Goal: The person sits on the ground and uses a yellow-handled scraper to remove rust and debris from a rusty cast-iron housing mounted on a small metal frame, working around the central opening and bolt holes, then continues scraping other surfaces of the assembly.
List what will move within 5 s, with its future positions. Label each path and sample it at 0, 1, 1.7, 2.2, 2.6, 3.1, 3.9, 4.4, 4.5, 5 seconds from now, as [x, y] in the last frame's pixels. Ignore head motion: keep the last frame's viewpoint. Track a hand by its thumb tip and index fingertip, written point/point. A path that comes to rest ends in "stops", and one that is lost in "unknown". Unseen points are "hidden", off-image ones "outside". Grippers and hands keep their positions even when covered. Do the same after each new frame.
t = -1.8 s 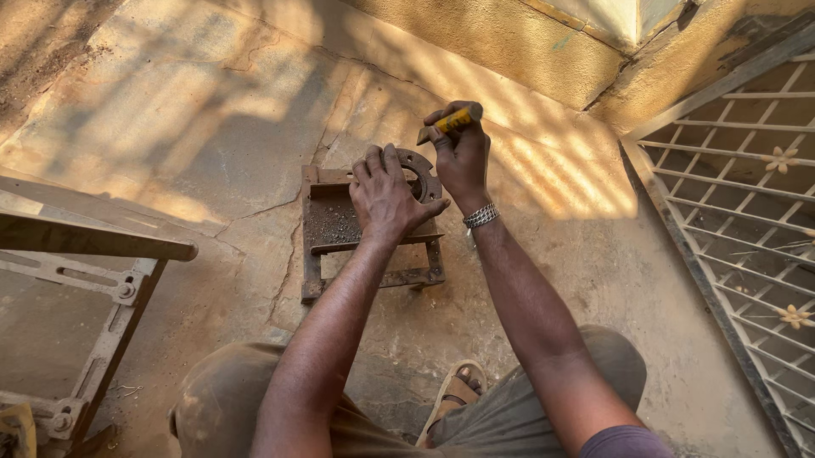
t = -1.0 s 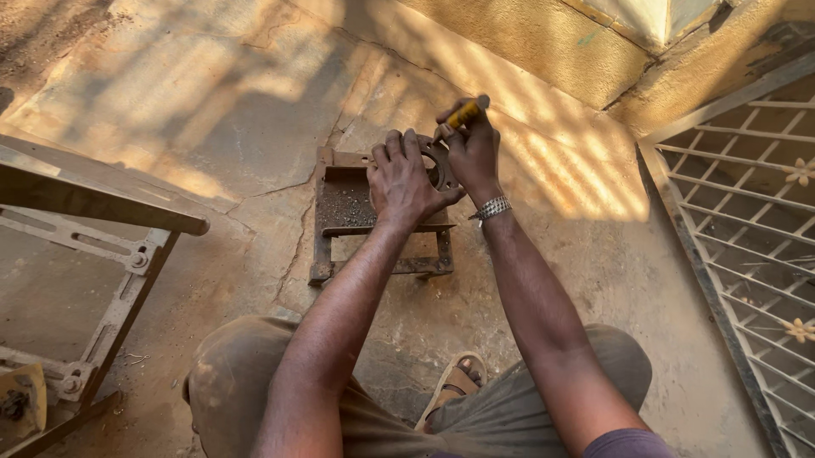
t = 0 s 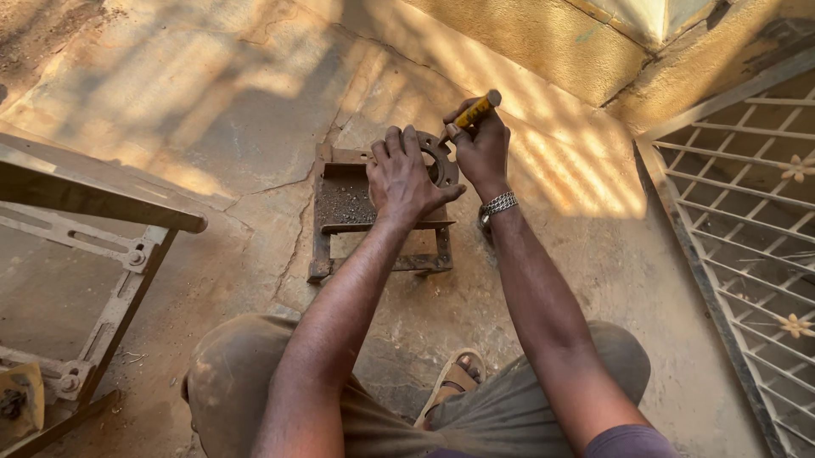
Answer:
yellow-handled scraper: [469, 116] [473, 109] [460, 113] [468, 112] [467, 116] [467, 111] [479, 113] [489, 123] [468, 133] [466, 133]
right hand: [450, 127]/[459, 111] [449, 120]/[460, 105] [440, 128]/[446, 111] [443, 124]/[449, 110] [448, 125]/[455, 108] [446, 124]/[453, 109] [451, 124]/[455, 113] [456, 126]/[465, 115] [446, 137]/[451, 125] [446, 143]/[449, 131]

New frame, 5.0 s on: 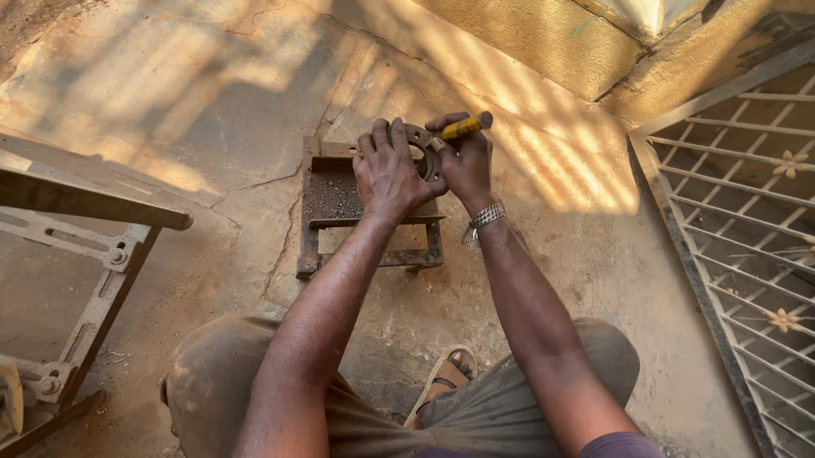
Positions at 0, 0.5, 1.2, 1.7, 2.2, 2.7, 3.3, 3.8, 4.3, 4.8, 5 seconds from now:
yellow-handled scraper: [458, 129] [453, 123] [456, 122] [480, 112] [478, 112] [467, 109] [457, 118] [468, 121] [467, 118] [464, 111] [471, 111]
right hand: [438, 138]/[441, 126] [434, 137]/[435, 123] [436, 129]/[439, 115] [460, 105]/[468, 101] [453, 110]/[461, 109] [443, 109]/[453, 107] [437, 111]/[449, 110] [449, 117]/[460, 114] [448, 117]/[459, 113] [446, 115]/[455, 111] [454, 107]/[460, 105]

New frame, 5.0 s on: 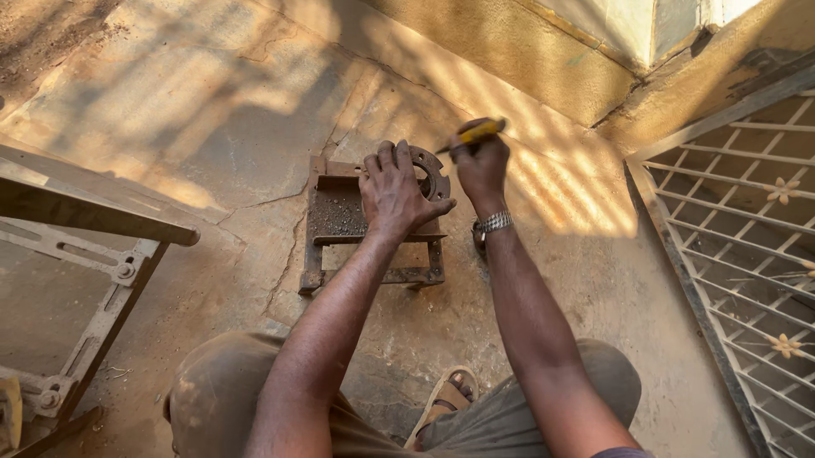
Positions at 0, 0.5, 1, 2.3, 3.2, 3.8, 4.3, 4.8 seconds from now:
yellow-handled scraper: [472, 135] [463, 129] [472, 136] [484, 139] [475, 161] [476, 155] [479, 153] [472, 150]
right hand: [456, 131]/[462, 129] [443, 134]/[454, 126] [453, 142]/[463, 139] [460, 145]/[470, 137] [454, 165]/[457, 158] [458, 152]/[464, 146] [460, 149]/[467, 143] [454, 147]/[460, 142]

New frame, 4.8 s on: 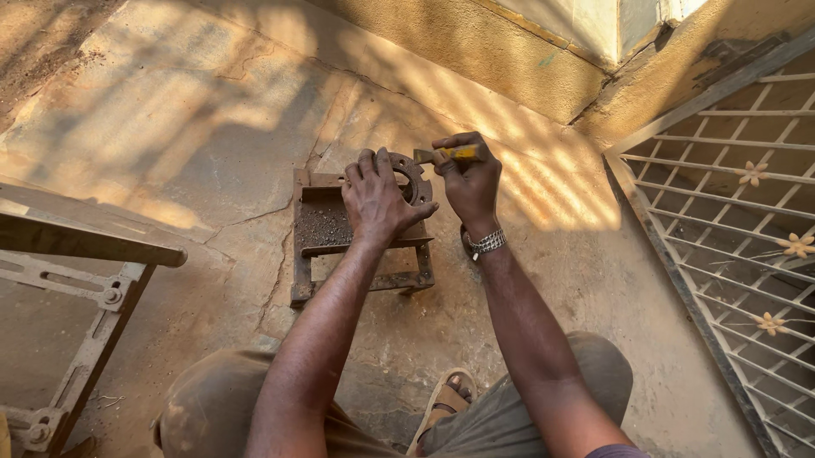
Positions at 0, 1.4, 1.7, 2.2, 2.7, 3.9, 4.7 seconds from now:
right hand: [434, 153]/[440, 147] [435, 159]/[443, 156] [438, 157]/[448, 156] [435, 157]/[444, 155] [438, 153]/[446, 151] [438, 158]/[448, 154] [434, 166]/[443, 164]

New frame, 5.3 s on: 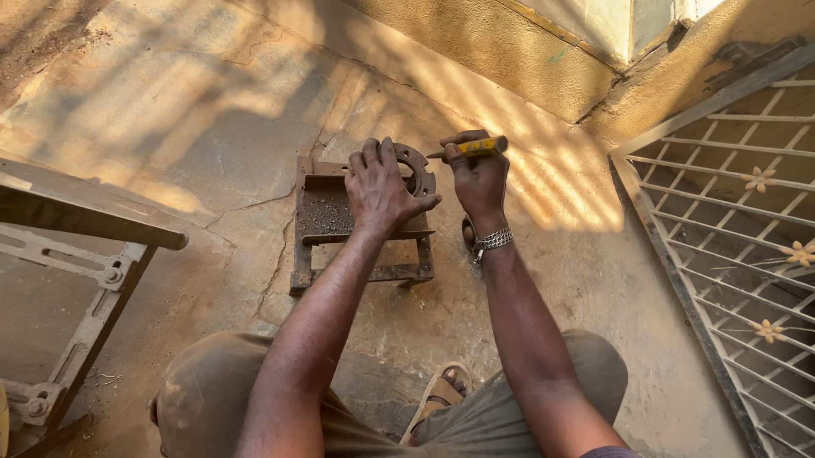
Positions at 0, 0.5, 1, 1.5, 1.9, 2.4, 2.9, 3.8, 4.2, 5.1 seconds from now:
yellow-handled scraper: [469, 149] [467, 139] [466, 148] [438, 177] [417, 210] [401, 209] [398, 212] [464, 179] [451, 192] [460, 207]
left hand: [437, 203]/[384, 143] [437, 200]/[385, 140] [436, 201]/[385, 141] [393, 184]/[374, 127] [344, 173]/[319, 136] [353, 225]/[329, 195] [223, 263]/[245, 254] [376, 220]/[375, 180] [384, 220]/[382, 191] [383, 216]/[379, 187]
right hand: [447, 144]/[449, 139] [444, 133]/[447, 131] [442, 143]/[448, 141] [425, 196]/[434, 201] [423, 234]/[432, 226] [404, 231]/[416, 228] [402, 235]/[411, 228] [465, 176]/[452, 180] [438, 188]/[442, 186] [439, 195]/[439, 192]

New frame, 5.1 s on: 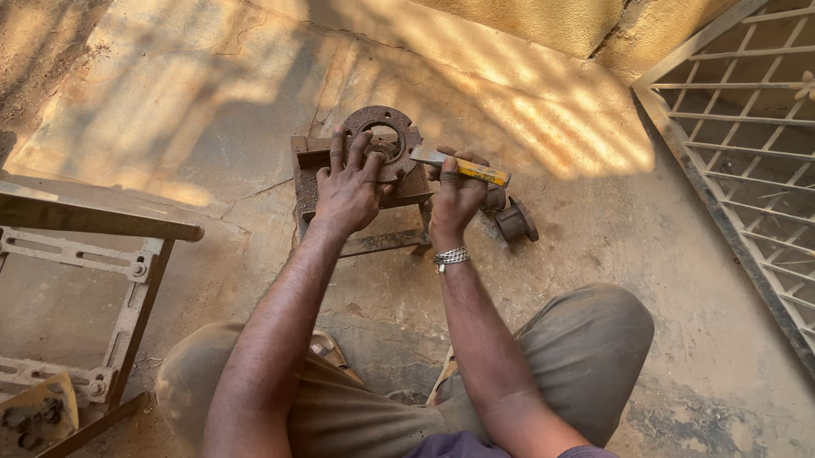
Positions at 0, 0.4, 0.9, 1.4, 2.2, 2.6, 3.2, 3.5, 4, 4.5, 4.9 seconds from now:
yellow-handled scraper: [463, 167] [433, 166] [439, 177] [439, 180] [448, 175] [480, 158] [448, 166] [442, 172] [434, 169] [446, 175] [449, 170]
left hand: [388, 187]/[380, 158] [390, 188]/[380, 152] [392, 187]/[383, 152] [388, 184]/[383, 149] [388, 184]/[386, 155] [386, 189]/[381, 153] [380, 194]/[373, 156] [379, 196]/[373, 158] [374, 196]/[369, 158] [385, 166]/[342, 121] [355, 152]/[325, 114]
right hand: [439, 156]/[439, 153] [422, 160]/[427, 158] [424, 172]/[437, 170] [423, 169]/[435, 168] [430, 169]/[443, 162] [477, 150]/[477, 146] [436, 157]/[442, 157] [423, 161]/[428, 164] [447, 156]/[435, 165] stops

